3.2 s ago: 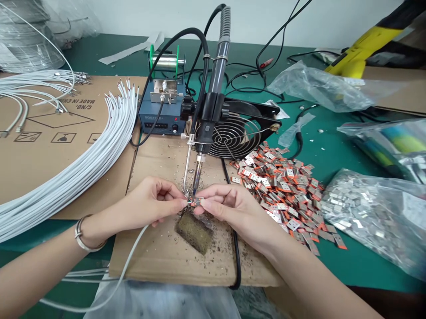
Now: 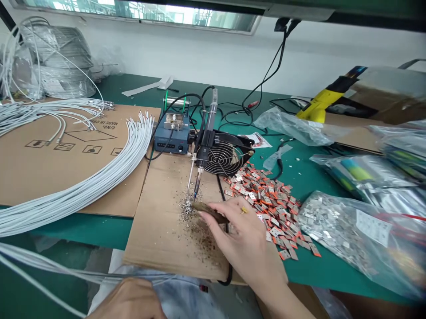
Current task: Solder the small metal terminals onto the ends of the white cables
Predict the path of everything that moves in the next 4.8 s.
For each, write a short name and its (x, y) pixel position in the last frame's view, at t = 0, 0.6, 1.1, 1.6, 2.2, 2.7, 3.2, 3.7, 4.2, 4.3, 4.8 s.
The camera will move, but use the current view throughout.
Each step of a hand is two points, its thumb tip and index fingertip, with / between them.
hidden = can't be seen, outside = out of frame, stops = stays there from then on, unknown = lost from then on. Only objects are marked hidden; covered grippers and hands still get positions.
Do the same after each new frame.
brown cleaning sponge: (209, 211) (213, 208) (209, 214) (196, 228) stops
white cable: hidden hidden hidden hidden (130, 161) (191, 299) (183, 292) (196, 281) (189, 289) (189, 290) (184, 277)
left hand: outside (178, 317)/(170, 317) (166, 302)/(167, 304) (125, 226)/(125, 221) (125, 173)/(134, 166) (181, 293)/(193, 290) (186, 300)/(170, 308) (194, 288)/(186, 296) (186, 289)/(182, 311) (187, 293)/(183, 308) (185, 287)/(186, 292)
right hand: (207, 216)/(206, 209) (209, 206)/(209, 206) (205, 213)/(205, 211) (213, 235)/(213, 220) (249, 253)/(229, 243) unknown

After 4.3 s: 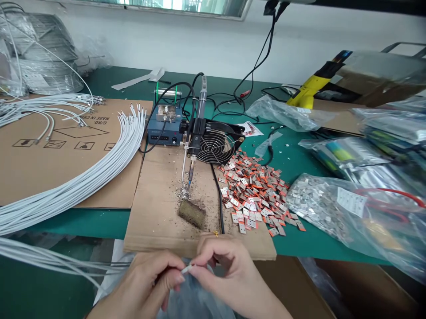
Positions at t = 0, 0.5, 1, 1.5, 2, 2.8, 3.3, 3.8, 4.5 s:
white cable: (186, 269) (182, 258) (180, 260) (175, 257) (178, 272) (188, 274) (191, 260) (184, 259) (133, 246)
left hand: (184, 271)/(182, 286) (182, 267)/(183, 271) (188, 262)/(171, 272) (183, 260)/(167, 269) (183, 274)/(179, 287) (195, 280)/(186, 280) (192, 260)/(184, 275) (188, 259)/(192, 262) (173, 206)/(172, 208)
right hand: (189, 265)/(195, 273) (191, 252)/(193, 249) (184, 253)/(189, 266) (180, 254)/(179, 259) (177, 274)/(184, 278) (222, 238)/(220, 252) (193, 257)/(195, 260) (201, 279)/(199, 245) (225, 197)/(223, 200)

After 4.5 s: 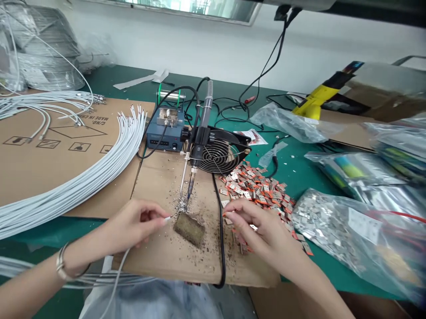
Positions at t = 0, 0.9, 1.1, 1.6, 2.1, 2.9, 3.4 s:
white cable: (121, 266) (131, 247) stops
small metal terminal with orange edge: (226, 215) (191, 206) stops
left hand: (168, 221)/(167, 221) (183, 207)/(183, 211) stops
right hand: (226, 214)/(223, 217) (188, 207)/(189, 205) stops

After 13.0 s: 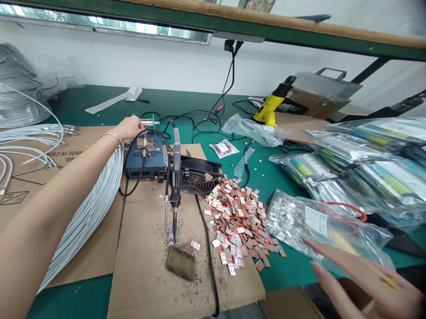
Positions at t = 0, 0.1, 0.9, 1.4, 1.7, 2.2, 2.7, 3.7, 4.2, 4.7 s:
white cable: hidden hidden hidden (29, 225) outside outside outside (123, 309) (124, 309) (126, 306)
small metal terminal with orange edge: (195, 245) (195, 245) hidden hidden hidden hidden (193, 254) (179, 242) stops

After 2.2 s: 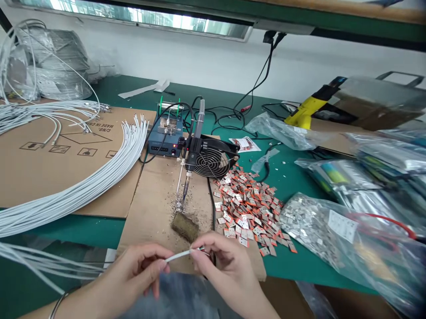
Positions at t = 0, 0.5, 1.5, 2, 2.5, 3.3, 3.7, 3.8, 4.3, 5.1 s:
white cable: (174, 257) (121, 262) (135, 237) (136, 236) (138, 235) (138, 234) (137, 237) stops
small metal terminal with orange edge: hidden (199, 217) (188, 203) stops
left hand: (172, 262)/(176, 268) (174, 210)/(173, 217) (183, 205)/(178, 211) (183, 204)/(178, 210) (182, 205)/(178, 211) (182, 204)/(177, 210) (182, 205)/(178, 211) stops
right hand: (191, 250)/(188, 254) (198, 217)/(195, 219) (186, 203)/(185, 204) stops

